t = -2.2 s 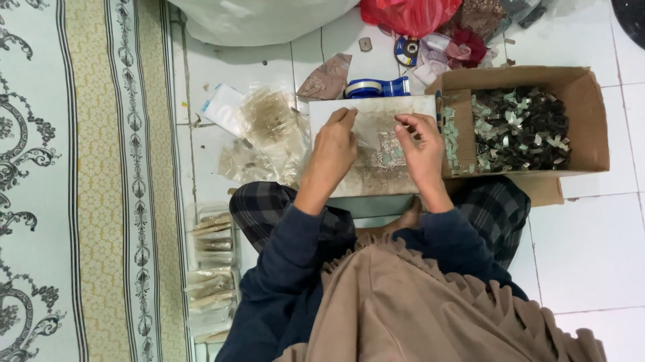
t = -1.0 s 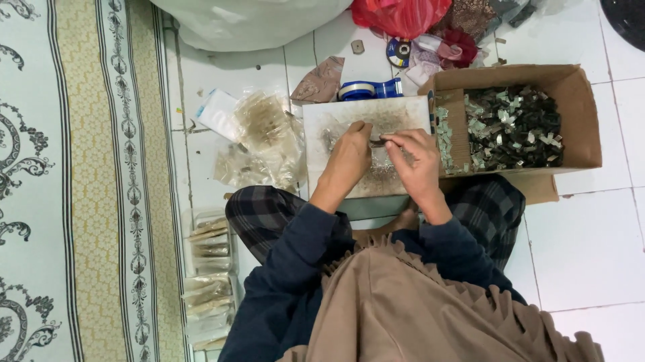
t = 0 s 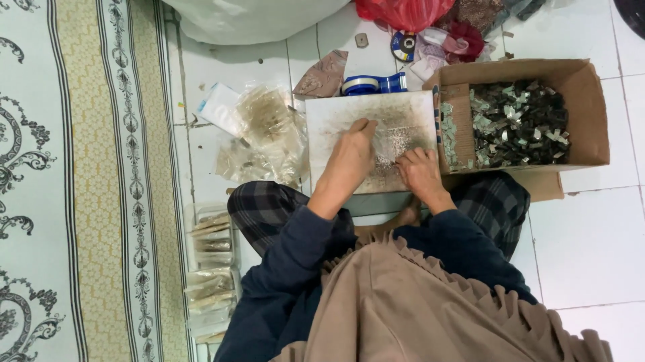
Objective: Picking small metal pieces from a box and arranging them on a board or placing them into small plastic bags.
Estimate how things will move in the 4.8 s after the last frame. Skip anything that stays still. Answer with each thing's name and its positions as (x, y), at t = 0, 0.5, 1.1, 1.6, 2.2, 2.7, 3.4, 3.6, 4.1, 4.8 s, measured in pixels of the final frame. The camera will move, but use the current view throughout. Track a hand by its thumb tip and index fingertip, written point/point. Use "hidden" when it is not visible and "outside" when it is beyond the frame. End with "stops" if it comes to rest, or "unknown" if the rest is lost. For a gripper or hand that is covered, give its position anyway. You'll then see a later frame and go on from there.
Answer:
clear plastic bag with metal pieces: (379, 143) (389, 145) (358, 129) (307, 142) (292, 146) (292, 150) (311, 130) (334, 129) (364, 139) (381, 135)
small metal piece: hidden (405, 135) (373, 113) hidden hidden hidden hidden hidden hidden hidden
small metal piece: hidden hidden hidden hidden hidden hidden (307, 99) (329, 111) hidden hidden
left hand: (367, 144)/(376, 121) (372, 143)/(380, 123) (342, 132)/(348, 102) (293, 149)/(292, 127) (286, 162)/(282, 145) (287, 167)/(284, 149) (299, 136)/(294, 111) (323, 125)/(320, 99) (343, 141)/(341, 105) (356, 159)/(360, 161)
right hand: (394, 164)/(398, 162) (407, 141)/(406, 132) (378, 117)/(373, 110) (305, 112)/(305, 108) (298, 107)/(300, 109) (297, 106)/(300, 108) (308, 98)/(311, 92) (329, 116)/(331, 107) (356, 138)/(356, 132) (383, 122)/(381, 117)

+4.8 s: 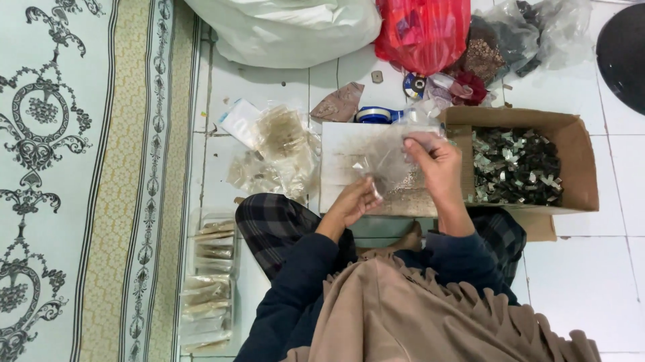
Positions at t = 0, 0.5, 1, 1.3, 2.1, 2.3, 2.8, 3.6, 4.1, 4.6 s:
clear plastic bag with metal pieces: (397, 157) (411, 149) (408, 149) (409, 142) (388, 133) (388, 121) (371, 173) (368, 172) (366, 174) (361, 171)
left hand: (370, 179)/(372, 182) (389, 191)/(389, 195) (389, 189)/(389, 192) (397, 193)/(392, 190) (375, 200)/(374, 195) (368, 200)/(370, 193) (337, 173)/(340, 165) (377, 193)/(385, 171) (352, 199)/(360, 187) (349, 187)/(347, 167)
right hand: (403, 144)/(402, 139) (426, 119)/(429, 119) (421, 119)/(424, 118) (411, 124)/(414, 124) (399, 129)/(402, 123) (403, 103)/(403, 94) (383, 207)/(379, 202) (379, 221)/(366, 209) (387, 198)/(384, 194) (376, 178)/(378, 165)

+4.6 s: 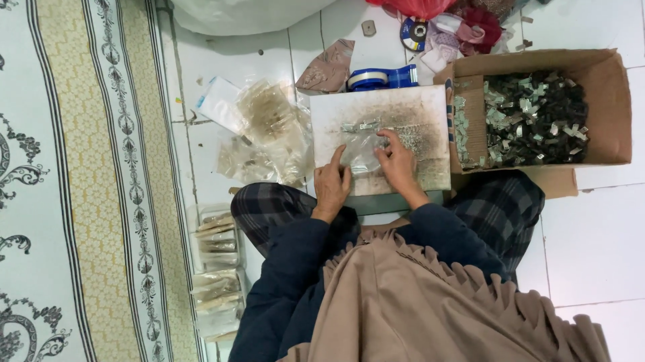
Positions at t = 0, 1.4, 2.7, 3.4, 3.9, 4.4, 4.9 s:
left hand: (348, 166)/(343, 144) (359, 178)/(368, 157) (355, 158)/(360, 144) (349, 145)/(354, 142) (355, 148)/(353, 143) (347, 144)/(358, 140) (371, 160)/(365, 141)
right hand: (378, 151)/(380, 135) (369, 177)/(371, 155) (368, 152)/(372, 137) (374, 144)/(373, 140) (378, 139)/(379, 139) (378, 138)/(386, 138) (374, 142)/(385, 142)

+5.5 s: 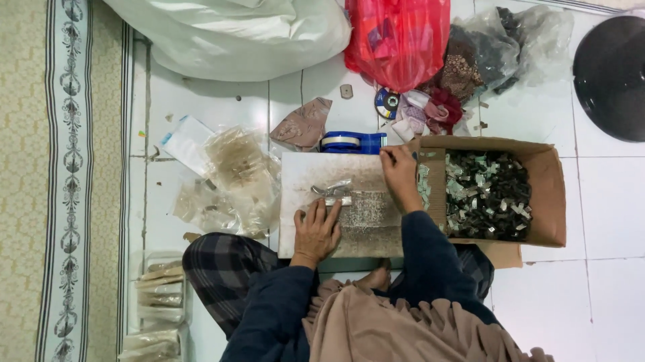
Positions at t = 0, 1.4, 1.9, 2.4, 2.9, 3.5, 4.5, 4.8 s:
clear plastic bag with metal pieces: (334, 192) (333, 190) (332, 190) (331, 189) (322, 193) (322, 197) (279, 205) (180, 244)
strip of clear tape: hidden (389, 135) (388, 135) (388, 135) (335, 192) hidden hidden hidden
left hand: (339, 220)/(342, 198) (338, 220)/(342, 198) (336, 219)/(341, 197) (336, 217)/(340, 195) (336, 215)/(336, 198) (340, 213)/(333, 205) (280, 198)/(264, 184) (192, 226)/(179, 220)
right hand: (379, 154)/(379, 153) (394, 142)/(392, 134) (388, 145)/(393, 135) (386, 145)/(392, 129) (337, 194)/(329, 173) (343, 185)/(328, 156) (296, 193)/(308, 182) (199, 237)/(205, 203)

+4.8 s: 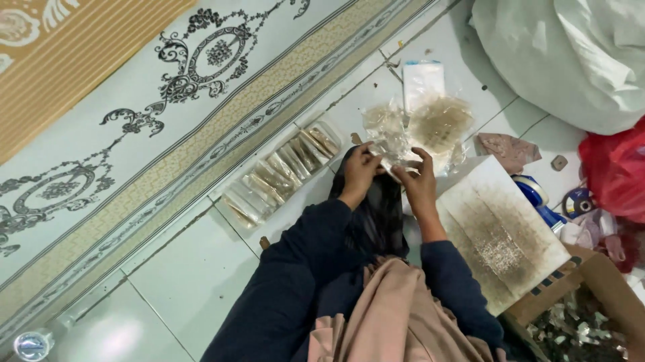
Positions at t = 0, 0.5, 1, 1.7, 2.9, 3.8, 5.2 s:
clear plastic bag with metal pieces: (393, 158) (323, 128) (320, 134) (326, 160) (326, 160) (326, 160) hidden
pinkish-brown patterned cloth: (508, 152) (508, 152) (508, 152) (496, 176) (468, 234) (449, 220) (467, 118)
left hand: (379, 155)/(371, 143) (321, 129)/(310, 120) (320, 146)/(309, 125) (452, 212)/(466, 207) (466, 227)/(466, 202) (465, 217)/(463, 191) (478, 109)/(477, 94)
right hand: (393, 167)/(414, 151) (338, 144)/(337, 138) (333, 157)/(329, 152) (488, 177)/(488, 187) (489, 231)/(480, 217) (474, 237)/(442, 213) outside/(496, 341)

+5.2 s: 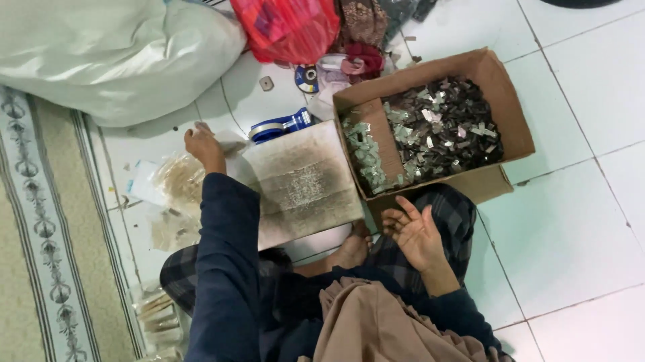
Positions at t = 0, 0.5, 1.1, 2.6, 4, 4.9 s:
pinkish-brown patterned cloth: (212, 139) (236, 130) stops
bunch of small silvery metal pieces: hidden hidden hidden hidden (387, 162) (315, 172)
left hand: (203, 130)/(189, 127) (359, 117)/(371, 110) (363, 141)/(365, 137) (381, 169)/(381, 174) (380, 158)/(382, 156) (306, 173)/(307, 165)
right hand: (432, 207)/(397, 197) (399, 146)/(398, 138) (386, 163)/(384, 161) (401, 171)/(398, 174) (397, 158)/(395, 150) (325, 171)/(316, 161)

